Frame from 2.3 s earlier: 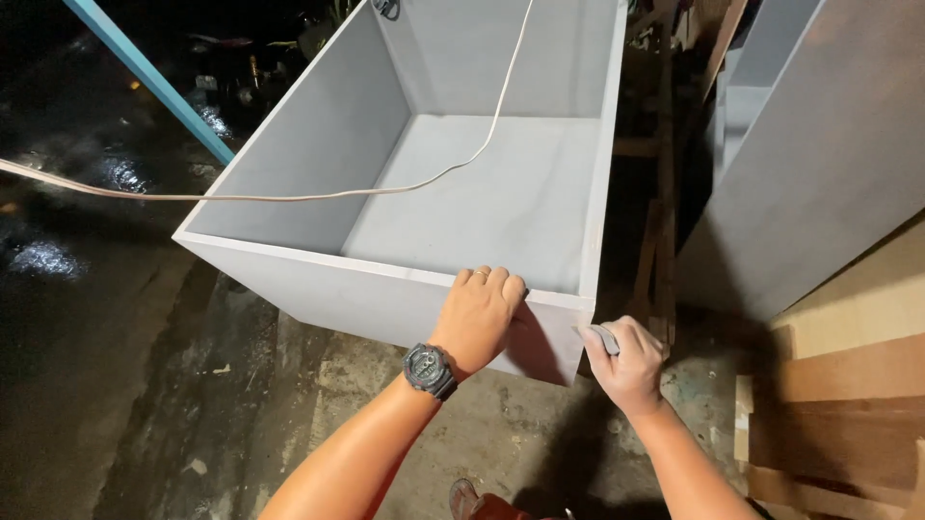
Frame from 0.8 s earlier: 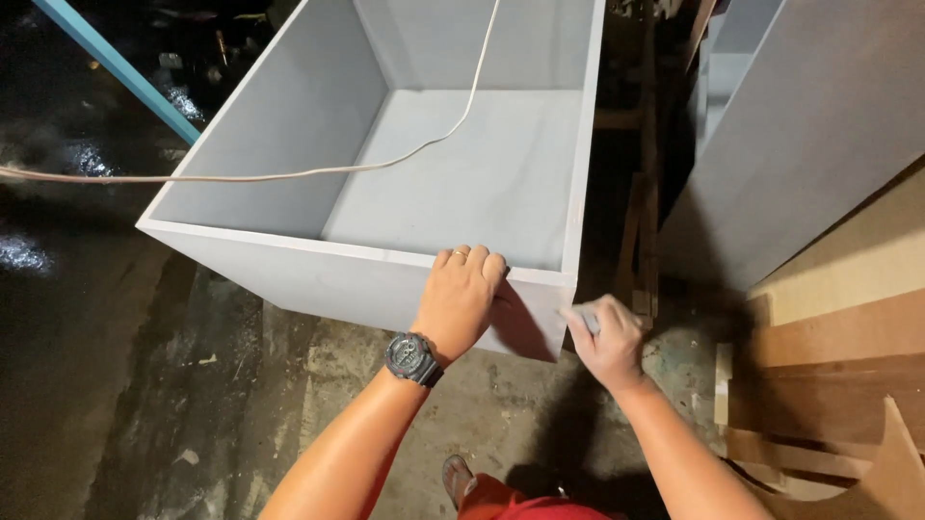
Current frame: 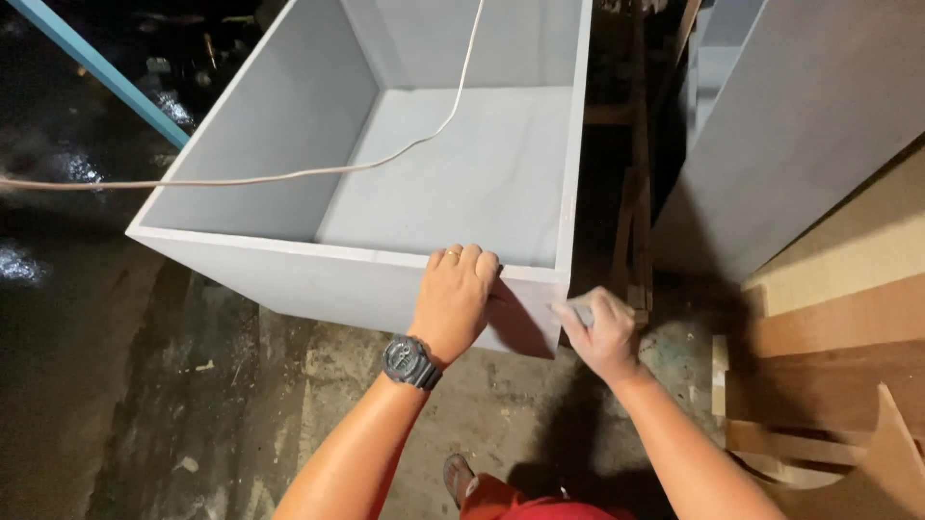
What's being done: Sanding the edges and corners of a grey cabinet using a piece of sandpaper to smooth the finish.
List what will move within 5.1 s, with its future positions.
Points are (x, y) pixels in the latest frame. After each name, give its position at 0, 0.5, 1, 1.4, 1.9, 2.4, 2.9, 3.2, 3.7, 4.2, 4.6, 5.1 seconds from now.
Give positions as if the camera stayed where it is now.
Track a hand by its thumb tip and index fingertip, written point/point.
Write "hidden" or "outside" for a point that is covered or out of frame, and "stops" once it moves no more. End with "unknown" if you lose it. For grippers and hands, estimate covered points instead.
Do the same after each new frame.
grey piece of sandpaper: (580, 312) (570, 334) (566, 342) (570, 341) (565, 344) (580, 325) (575, 333) (571, 335) (569, 342) stops
left hand: (484, 275)/(484, 277) (483, 274)/(483, 277) (479, 278)/(482, 278) (480, 280)/(484, 276) (483, 281)/(486, 274) (486, 279)/(488, 274) (481, 286)/(485, 276) (480, 279)/(485, 276) (480, 281)/(485, 274) (465, 299)/(432, 252) stops
right hand: (559, 302)/(573, 313) (553, 330)/(570, 335) (550, 341)/(568, 345) (553, 340)/(572, 343) (548, 345)/(569, 350) (561, 322)/(583, 335) (557, 324)/(566, 327) (556, 327)/(567, 332) (556, 337)/(566, 338) (556, 338)/(569, 344) stops

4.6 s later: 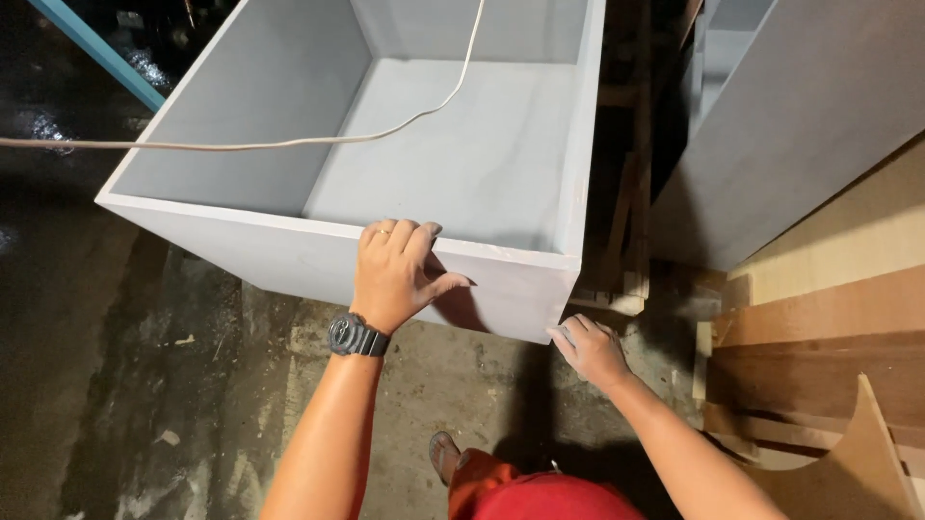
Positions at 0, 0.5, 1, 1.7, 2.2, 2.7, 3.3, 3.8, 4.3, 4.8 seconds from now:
grey piece of sandpaper: (565, 334) (563, 331) (570, 320) (565, 330) (575, 305) (582, 296) (571, 339) (587, 379) (599, 384) (599, 385)
right hand: (550, 330)/(566, 336) (549, 325)/(568, 335) (553, 312)/(570, 325) (549, 323)/(567, 333) (556, 297)/(578, 311) (555, 286)/(577, 300) (557, 323)/(585, 337) (594, 367)/(588, 357) (605, 377)/(600, 355) (605, 376)/(603, 358)

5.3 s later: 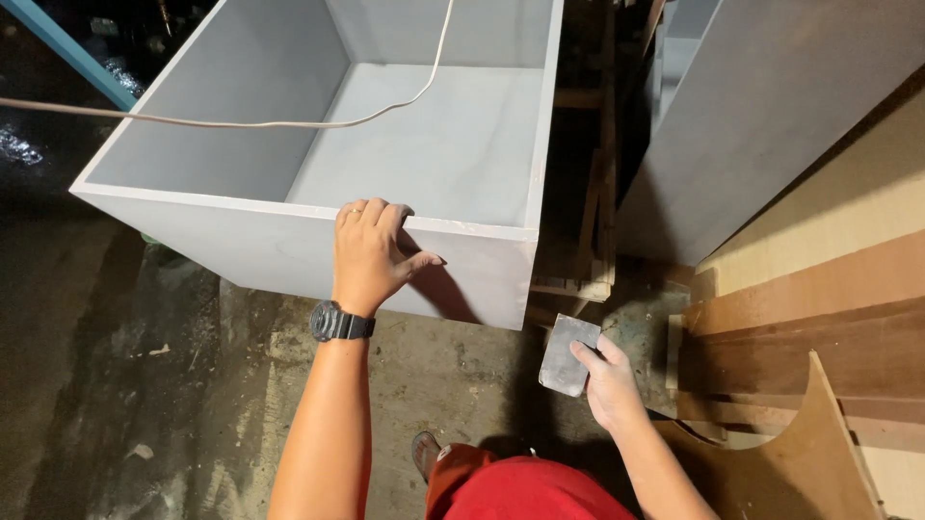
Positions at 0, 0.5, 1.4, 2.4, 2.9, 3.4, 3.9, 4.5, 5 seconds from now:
grey piece of sandpaper: (568, 355) (573, 351) (560, 336) (542, 278) (538, 271) (538, 270) (541, 241) (530, 274) (531, 266)
left hand: (448, 260)/(402, 221) (436, 267)/(412, 209) (539, 268)/(504, 238) (518, 246)/(512, 229) stops
right hand: (572, 344)/(570, 331) (578, 336)/(573, 326) (577, 315)/(551, 314) (531, 279)/(530, 250) (533, 276)/(530, 255) (540, 283)/(534, 257) (536, 255)/(539, 223) (535, 289)/(532, 262) (536, 278)/(535, 249)

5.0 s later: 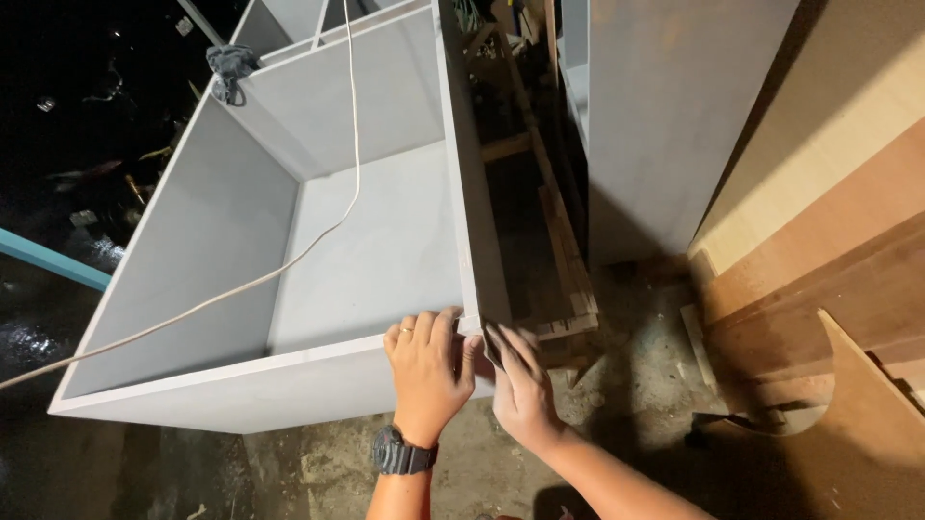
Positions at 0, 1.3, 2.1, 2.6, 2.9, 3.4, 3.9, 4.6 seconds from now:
grey piece of sandpaper: (491, 347) (501, 342) (488, 327) (495, 343) (488, 328) (491, 338) (490, 316) (487, 331)
left hand: (475, 335)/(459, 315) (453, 336)/(447, 321) (466, 357)/(449, 334) (474, 350)/(457, 324) (466, 347)/(458, 323) (469, 348)/(462, 318) stops
right hand: (501, 357)/(489, 329) (495, 342)/(493, 320) (493, 337)/(480, 311) (503, 357)/(491, 331) (499, 338)/(481, 310) (501, 354)/(487, 324) (502, 338)/(483, 306) (505, 354)/(484, 316)

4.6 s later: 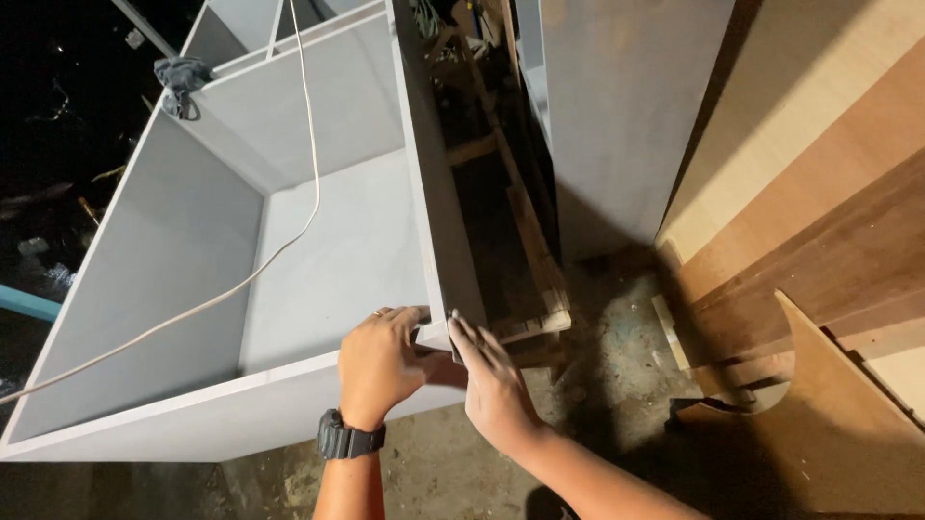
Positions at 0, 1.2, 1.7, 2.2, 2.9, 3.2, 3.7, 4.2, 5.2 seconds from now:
grey piece of sandpaper: (455, 337) (454, 319) (465, 330) (466, 336) (471, 335) (480, 344) (488, 337) (485, 344) (493, 360)
right hand: (475, 358)/(451, 322) (476, 345)/(450, 301) (488, 350)/(460, 311) (487, 355)/(462, 310) (488, 356)/(465, 314) (492, 354)/(473, 321) (501, 354)/(485, 322) (508, 373)/(482, 333) (505, 375)/(489, 344)

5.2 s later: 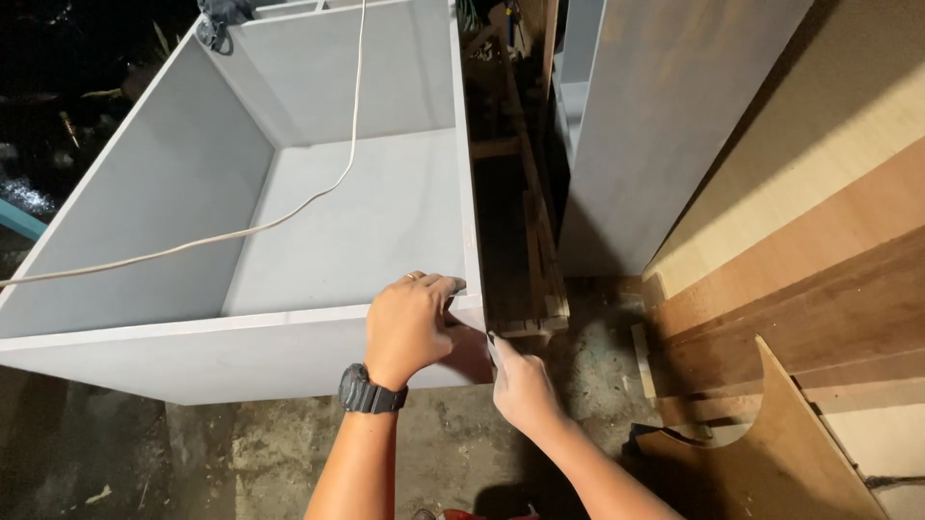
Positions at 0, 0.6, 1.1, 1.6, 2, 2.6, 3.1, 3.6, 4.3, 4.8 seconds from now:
grey piece of sandpaper: (493, 348) (499, 361) (493, 366) (490, 353) (481, 347) (479, 351) (483, 360) (486, 362) (485, 369) (488, 372)
left hand: (447, 327)/(459, 295) (431, 329)/(453, 303) (435, 332)/(456, 299) (454, 334)/(454, 298) (455, 338)/(445, 301) (455, 327)/(444, 301) (450, 329)/(440, 298) (460, 328)/(443, 297) (452, 332)/(437, 301) (449, 337)/(424, 313)
right hand: (503, 365)/(491, 332) (505, 366)/(505, 345) (488, 377)/(493, 356) (490, 362)/(490, 336) (484, 374)/(484, 348) (486, 385)/(480, 359) (487, 390)/(482, 369) (485, 396)/(480, 392) (489, 408)/(486, 367) (497, 410)/(491, 364)

